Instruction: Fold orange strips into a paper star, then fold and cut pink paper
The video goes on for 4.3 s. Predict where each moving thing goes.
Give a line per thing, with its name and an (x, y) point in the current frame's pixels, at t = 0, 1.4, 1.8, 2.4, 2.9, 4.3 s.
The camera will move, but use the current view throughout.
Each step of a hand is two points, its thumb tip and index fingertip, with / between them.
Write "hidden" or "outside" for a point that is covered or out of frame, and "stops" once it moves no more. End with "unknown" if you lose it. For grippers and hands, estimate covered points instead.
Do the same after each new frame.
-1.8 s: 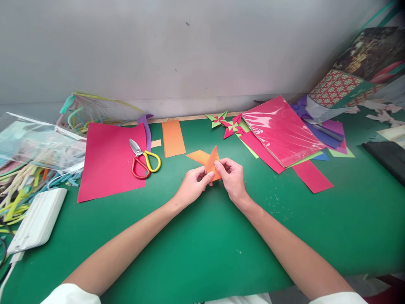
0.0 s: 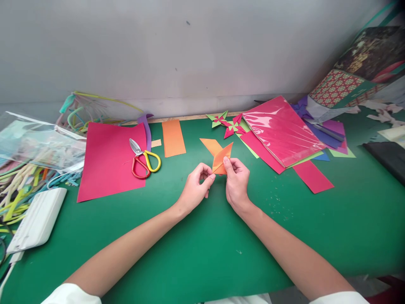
folded orange paper strip: (218, 158) (216, 159) (212, 161) stops
right hand: (227, 158)/(225, 167) (224, 157)/(222, 163) (219, 160)/(217, 166) stops

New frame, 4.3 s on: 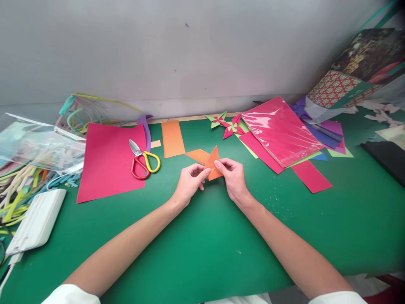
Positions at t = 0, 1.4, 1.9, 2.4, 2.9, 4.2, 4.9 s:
left hand: (213, 171)/(208, 174) (206, 166)/(203, 173) (212, 173)/(207, 183) (210, 169)/(203, 181) (210, 170)/(204, 182) (206, 169)/(205, 178) (206, 168)/(206, 176)
right hand: (216, 161)/(215, 166) (213, 164)/(212, 167) (217, 162)/(216, 166) (214, 162)/(215, 158) (215, 165)/(210, 163) (221, 165)/(208, 164) (220, 167)/(207, 161)

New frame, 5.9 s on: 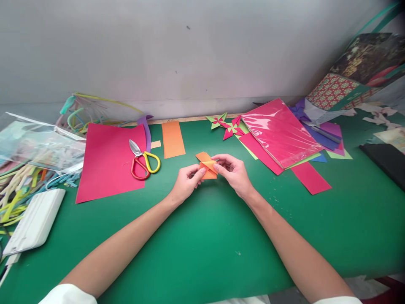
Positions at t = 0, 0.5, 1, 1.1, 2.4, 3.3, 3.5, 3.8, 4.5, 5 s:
left hand: (206, 169)/(205, 177) (207, 170)/(207, 177) (207, 169)/(204, 180) (206, 168)/(202, 179) (203, 168)/(204, 167) (202, 169)/(206, 169) (199, 167)/(201, 163) (199, 163)/(200, 172) (204, 168)/(201, 174) (204, 165)/(199, 173)
right hand: (214, 165)/(212, 160) (216, 163)/(214, 159) (216, 164)/(211, 161) (219, 160)/(215, 158) (209, 168)/(206, 168) stops

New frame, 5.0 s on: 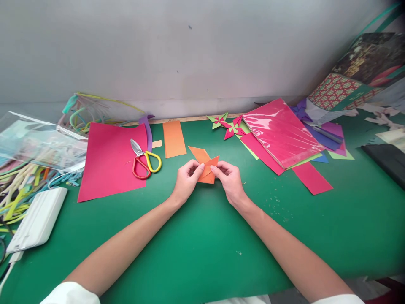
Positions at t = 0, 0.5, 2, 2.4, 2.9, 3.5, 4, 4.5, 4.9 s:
folded orange paper strip: (206, 165) (192, 157) (212, 160) (208, 162) (208, 162) (205, 168) (204, 169) (204, 169) (203, 175)
left hand: (205, 165)/(200, 173) (194, 161)/(193, 162) (208, 169)/(201, 178) (204, 166)/(197, 182) (203, 165)/(199, 175) (204, 165)/(203, 164) (204, 164)/(202, 155) (205, 168)/(206, 157) (202, 166)/(206, 168)
right hand: (211, 167)/(210, 169) (210, 168)/(209, 164) (209, 169)/(208, 171) (206, 172)/(205, 173) (205, 174)/(206, 175) (202, 179)/(203, 179) stops

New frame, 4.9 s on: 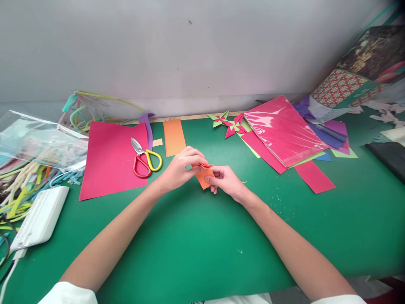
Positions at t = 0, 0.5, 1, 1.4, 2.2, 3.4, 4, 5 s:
folded orange paper strip: (204, 174) (208, 173) (214, 170) (212, 167) (211, 167) (206, 164) (212, 167) (209, 166)
left hand: (203, 165)/(207, 166) (205, 165)/(210, 167) (207, 177)/(215, 175) (203, 178)/(212, 176) (204, 177)/(213, 177) (201, 158)/(201, 163) (203, 166)/(207, 167) (207, 162)/(204, 166)
right hand: (203, 178)/(203, 178) (204, 177)/(204, 178) (207, 177)/(208, 175) (207, 174)/(207, 173) (206, 174)/(206, 173) (203, 174)/(209, 178) (208, 172)/(207, 171) (220, 159)/(209, 164)

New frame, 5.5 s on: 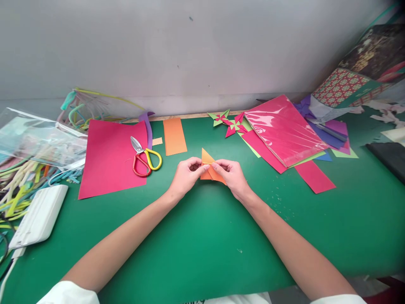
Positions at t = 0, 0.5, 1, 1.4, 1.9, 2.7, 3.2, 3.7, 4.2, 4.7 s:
left hand: (211, 167)/(208, 168) (210, 167)/(207, 167) (206, 166)/(209, 162) (205, 166)/(208, 162) (205, 164)/(204, 158) (208, 165)/(203, 170) (208, 165)/(202, 172) (211, 169)/(207, 173) (210, 167)/(204, 173) (213, 169)/(209, 173)

